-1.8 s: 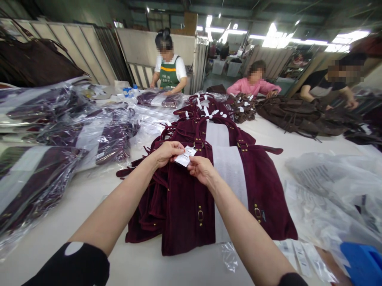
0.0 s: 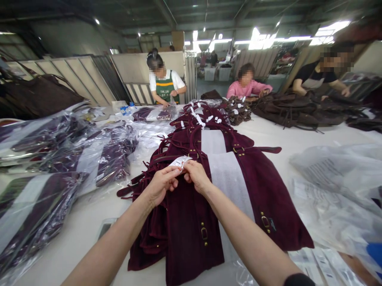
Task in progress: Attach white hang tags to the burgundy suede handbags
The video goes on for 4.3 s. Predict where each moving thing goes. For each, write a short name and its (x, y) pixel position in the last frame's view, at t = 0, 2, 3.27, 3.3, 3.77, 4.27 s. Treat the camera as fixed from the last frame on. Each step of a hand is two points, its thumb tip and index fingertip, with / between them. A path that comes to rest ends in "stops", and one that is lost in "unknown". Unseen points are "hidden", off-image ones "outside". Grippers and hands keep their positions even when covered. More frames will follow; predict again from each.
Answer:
burgundy suede handbag: (230, 207) (241, 216) (102, 152) (77, 153) (39, 179) (57, 178)
white hang tag: (180, 163) (188, 207) (21, 152) outside outside outside
left hand: (182, 171)/(182, 170) (175, 252)/(183, 244) outside outside outside outside

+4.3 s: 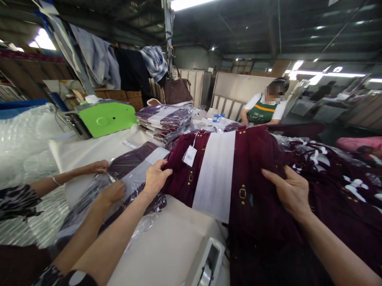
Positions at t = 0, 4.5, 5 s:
burgundy suede handbag: (218, 173) (373, 278) outside
white hang tag: (190, 156) (287, 201) (306, 219)
left hand: (170, 169)/(170, 166) (270, 214)/(274, 211) (304, 252)/(312, 249)

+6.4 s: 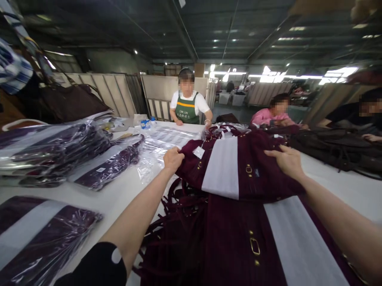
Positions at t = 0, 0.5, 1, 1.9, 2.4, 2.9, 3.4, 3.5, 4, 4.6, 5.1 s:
burgundy suede handbag: (226, 165) (228, 139) (221, 148) (180, 126) stops
white hang tag: (199, 152) (205, 133) (201, 149) (181, 128) (181, 128) hidden hidden hidden hidden hidden hidden
burgundy suede handbag: (289, 242) (289, 242) (289, 242) (271, 217) (281, 268) outside stops
left hand: (183, 156)/(183, 154) (195, 140)/(191, 141) (188, 160)/(182, 159) (232, 251)/(219, 247) unknown
right hand: (265, 150)/(268, 149) (263, 136)/(266, 142) (290, 160)/(291, 162) outside unknown

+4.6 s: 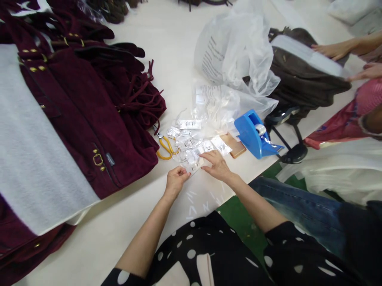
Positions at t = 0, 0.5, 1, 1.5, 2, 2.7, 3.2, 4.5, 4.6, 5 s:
white hang tag: (193, 166) (191, 174) (186, 187) (176, 196) (169, 209) outside (12, 128) outside outside outside
left hand: (190, 174)/(186, 177) (187, 184)/(183, 173) (168, 205)/(169, 190) (152, 205)/(157, 203) (106, 227)/(117, 217) outside outside outside outside outside
right hand: (203, 166)/(200, 157) (195, 178)/(194, 175) (189, 192)/(187, 185) (177, 202)/(176, 194) (167, 217)/(169, 210) unknown

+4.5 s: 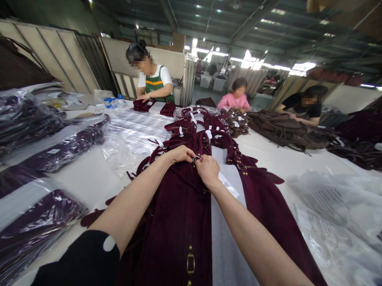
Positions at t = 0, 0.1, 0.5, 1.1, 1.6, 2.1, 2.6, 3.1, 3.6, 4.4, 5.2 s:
burgundy suede handbag: (226, 226) (226, 226) (226, 226) (226, 226) (226, 226) (226, 226) (226, 226) (226, 226) (226, 226) (226, 226) (232, 240)
white hang tag: (229, 187) (229, 184) (227, 182) (228, 185) (220, 189) (209, 186) (209, 188) (202, 174) (201, 176) (188, 167) (176, 204)
left hand: (193, 162)/(197, 160) (194, 162)/(197, 160) (195, 162)/(197, 159) (194, 162)/(197, 161) (191, 158)/(192, 159) (181, 157)/(182, 158) (182, 159)/(183, 160) (187, 157)/(186, 156) (192, 166)/(186, 163) (196, 177)/(194, 176) (169, 259)/(171, 228)
right hand: (199, 159)/(200, 161) (199, 159)/(200, 161) (199, 159)/(199, 162) (199, 159)/(199, 161) (199, 162)/(199, 164) (195, 161)/(192, 158) (187, 155)/(186, 156) (202, 173)/(210, 165) (199, 173)/(203, 174) (191, 164)/(188, 170) (282, 208)/(283, 199)

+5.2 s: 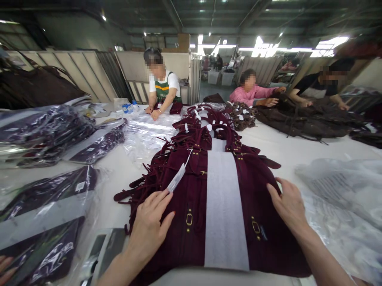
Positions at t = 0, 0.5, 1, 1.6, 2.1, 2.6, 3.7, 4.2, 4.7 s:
burgundy suede handbag: (223, 208) (216, 205) (217, 209) (217, 212) (219, 216) (262, 209) (318, 134) (281, 138) (270, 149)
white hang tag: (177, 179) (185, 182) (189, 186) (185, 190) (193, 193) (241, 181) (300, 116) (272, 127) (261, 137)
left hand: (170, 210)/(172, 192) (171, 215)/(170, 209) (166, 205)/(171, 206) (161, 214)/(147, 220) (176, 220)/(167, 203) (235, 214)/(218, 194) (289, 131)/(279, 125) (261, 131)/(250, 131) (243, 140)/(240, 135)
right hand: (267, 183)/(271, 178) (268, 196)/(265, 194) (275, 208)/(266, 210) (273, 219)/(269, 220) (275, 212)/(280, 213) (340, 204)/(331, 199) outside unknown

